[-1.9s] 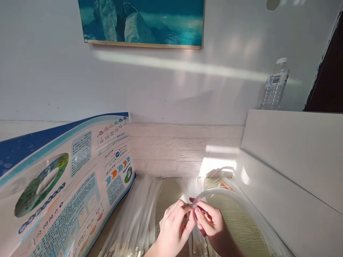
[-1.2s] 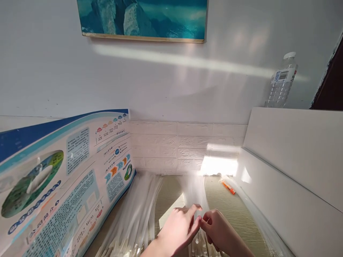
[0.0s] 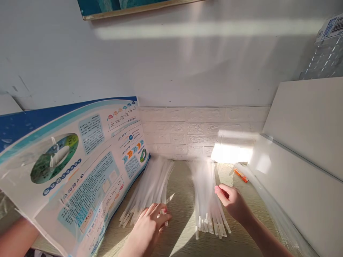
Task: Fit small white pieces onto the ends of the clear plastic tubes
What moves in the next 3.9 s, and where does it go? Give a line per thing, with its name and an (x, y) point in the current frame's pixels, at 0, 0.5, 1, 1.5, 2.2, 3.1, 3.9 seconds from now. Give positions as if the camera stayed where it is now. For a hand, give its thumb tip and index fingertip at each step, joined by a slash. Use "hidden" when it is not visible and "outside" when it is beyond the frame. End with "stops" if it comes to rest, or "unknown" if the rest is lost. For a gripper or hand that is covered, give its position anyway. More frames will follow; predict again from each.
clear plastic tube: (164, 196) (174, 191) (209, 152) (199, 144) (209, 152) (208, 160) (217, 146)
left hand: (160, 221)/(170, 220) (165, 204)/(174, 205) (199, 141)/(199, 143) (197, 141)/(195, 147) unknown
right hand: (217, 188)/(225, 200) (209, 194)/(201, 184) (200, 147)/(194, 153) (201, 145)/(198, 153) (209, 151)/(211, 164) (204, 160)/(213, 166) (210, 154)/(206, 162)

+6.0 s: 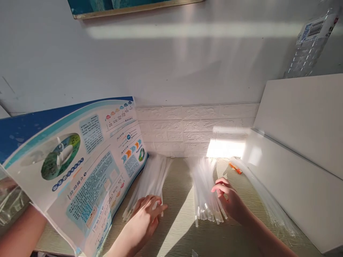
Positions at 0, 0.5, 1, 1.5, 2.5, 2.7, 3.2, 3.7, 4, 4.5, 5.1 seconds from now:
clear plastic tube: hidden (165, 184) (173, 184) (186, 183) (209, 177) (210, 174) (210, 172) (209, 176) (208, 176) (210, 174) (208, 168)
left hand: (154, 214)/(168, 208) (160, 208)/(169, 204) unknown
right hand: (218, 191)/(213, 195) (219, 189)/(214, 194) (218, 195)/(207, 185) (191, 188)/(183, 184) (202, 178)/(202, 185) (203, 177)/(200, 182) (209, 177)/(201, 177) (204, 180)/(198, 180) (201, 179)/(199, 184) (202, 176)/(199, 180) (206, 171)/(198, 169)

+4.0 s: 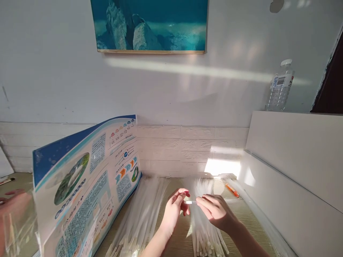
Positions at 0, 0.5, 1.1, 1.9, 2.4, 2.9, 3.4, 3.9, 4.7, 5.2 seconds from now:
clear plastic tube: (209, 200) (211, 197) (209, 191) (209, 195) (203, 202) hidden hidden hidden hidden hidden
clear plastic tube: hidden hidden hidden hidden hidden hidden hidden hidden (160, 231) (151, 202)
left hand: (187, 194)/(189, 196) (190, 199)/(192, 200) (197, 203)/(197, 207) (218, 229)/(212, 238) unknown
right hand: (202, 204)/(200, 209) (203, 200)/(200, 204) (207, 194)/(199, 192) (202, 197)/(206, 206) (200, 203)/(210, 217) (202, 198)/(201, 204) (210, 193)/(205, 189) (212, 189)/(206, 194) (210, 190)/(206, 196) (208, 191)/(205, 198)

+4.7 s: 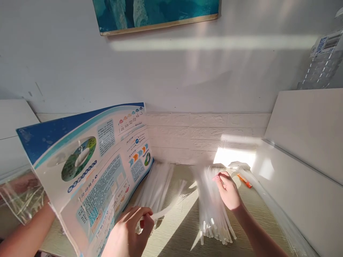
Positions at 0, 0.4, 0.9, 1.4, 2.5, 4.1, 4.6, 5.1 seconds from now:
clear plastic tube: (166, 210) (157, 184) (150, 186) (151, 189) (150, 197) (159, 199) (164, 193) (196, 174)
left hand: (147, 213)/(150, 217) (143, 201)/(146, 193) (129, 205)/(131, 197) (130, 208)/(133, 199) (126, 223)/(131, 209) (137, 218)/(140, 208) (138, 214)/(140, 205) (173, 190)/(174, 180)
right hand: (217, 178)/(214, 183) (216, 178)/(213, 184) (213, 181)/(209, 187) (182, 219)/(188, 199) (178, 230)/(174, 206) unknown

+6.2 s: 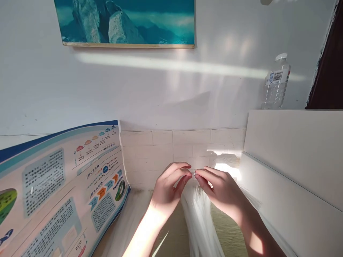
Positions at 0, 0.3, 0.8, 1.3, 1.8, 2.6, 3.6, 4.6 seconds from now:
clear plastic tube: (203, 178) (207, 182) (223, 213) (225, 214) (226, 211) (226, 220) (212, 192) (215, 192)
left hand: (186, 176)/(192, 180) (184, 184)/(196, 185) (185, 188)/(201, 190) (179, 176)/(173, 168) (173, 168)/(168, 160) (182, 185)/(197, 189) (190, 184)/(195, 173) (188, 184)/(196, 187)
right hand: (201, 177)/(199, 186) (198, 178)/(208, 192) (199, 181)/(206, 192) (202, 184)/(210, 196) (206, 176)/(210, 189) (199, 185)/(202, 200) (197, 187)/(210, 200) (202, 191)/(217, 204)

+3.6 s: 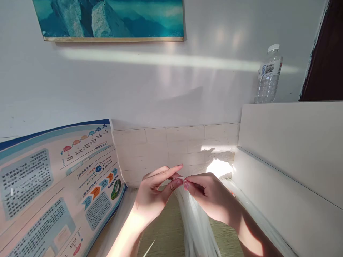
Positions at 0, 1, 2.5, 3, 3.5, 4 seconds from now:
clear plastic tube: (201, 188) (204, 188) (215, 180) (214, 181) (204, 186) (216, 180)
left hand: (180, 181)/(184, 170) (178, 181)/(186, 184) (184, 185)/(187, 189) (184, 197)/(185, 179) (172, 175)/(189, 178) (190, 193)/(183, 174)
right hand: (187, 183)/(200, 196) (191, 188)/(206, 199) (196, 183)/(195, 192) (190, 190)/(188, 201) (194, 188)/(189, 199) (191, 187)/(190, 195)

